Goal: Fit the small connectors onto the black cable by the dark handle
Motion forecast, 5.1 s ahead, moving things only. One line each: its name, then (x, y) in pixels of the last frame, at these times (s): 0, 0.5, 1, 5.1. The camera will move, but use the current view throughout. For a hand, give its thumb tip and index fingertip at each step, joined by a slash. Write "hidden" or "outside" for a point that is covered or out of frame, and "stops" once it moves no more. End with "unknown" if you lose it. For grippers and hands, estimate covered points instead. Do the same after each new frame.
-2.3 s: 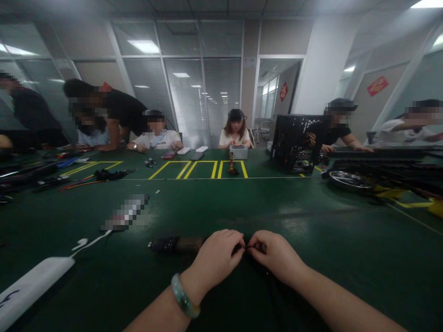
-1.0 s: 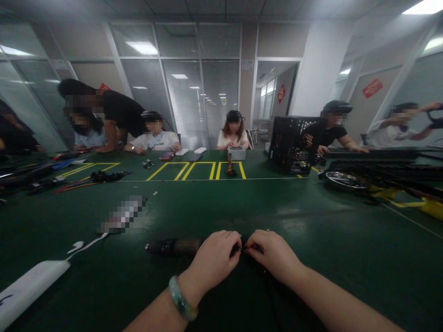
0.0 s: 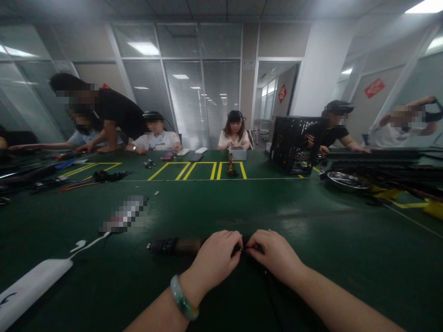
left hand: (238, 253)/(241, 249) (239, 252)/(241, 251) (241, 252)/(242, 251) (247, 266)/(257, 248)

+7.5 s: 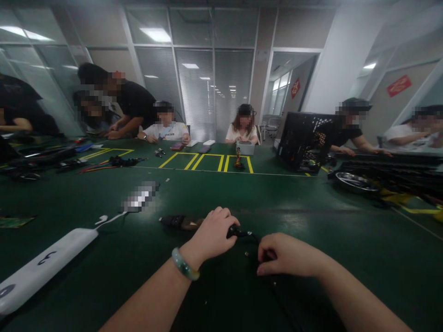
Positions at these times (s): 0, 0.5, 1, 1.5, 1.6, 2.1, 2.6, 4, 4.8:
dark cylindrical tool handle with black cable: (201, 225) (199, 228) (203, 231) (204, 230) (205, 231) (207, 231) (208, 232) (205, 233) (204, 231)
left hand: (235, 236)/(239, 227) (242, 238)/(242, 229) (247, 239)/(244, 235) (246, 239)/(244, 234) (245, 239)/(244, 235) (250, 239)/(249, 236) (251, 238)/(250, 235) (249, 239)/(249, 237) (244, 240)/(248, 237)
right hand: (262, 274)/(263, 267) (253, 252)/(252, 251) (261, 257)/(260, 257) (252, 236)/(255, 238) (252, 244)/(254, 246) (256, 244)/(257, 246) (261, 239)/(262, 241) (257, 241)/(257, 242) (255, 239)/(254, 242)

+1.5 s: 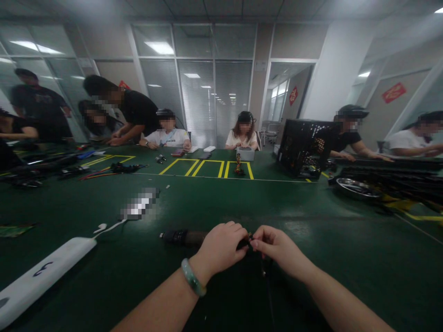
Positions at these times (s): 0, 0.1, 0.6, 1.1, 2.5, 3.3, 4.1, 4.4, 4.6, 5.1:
right hand: (252, 245)/(256, 247) (253, 254)/(255, 256) (257, 253)/(258, 256) (262, 248)/(263, 250) (258, 250)/(258, 252) stops

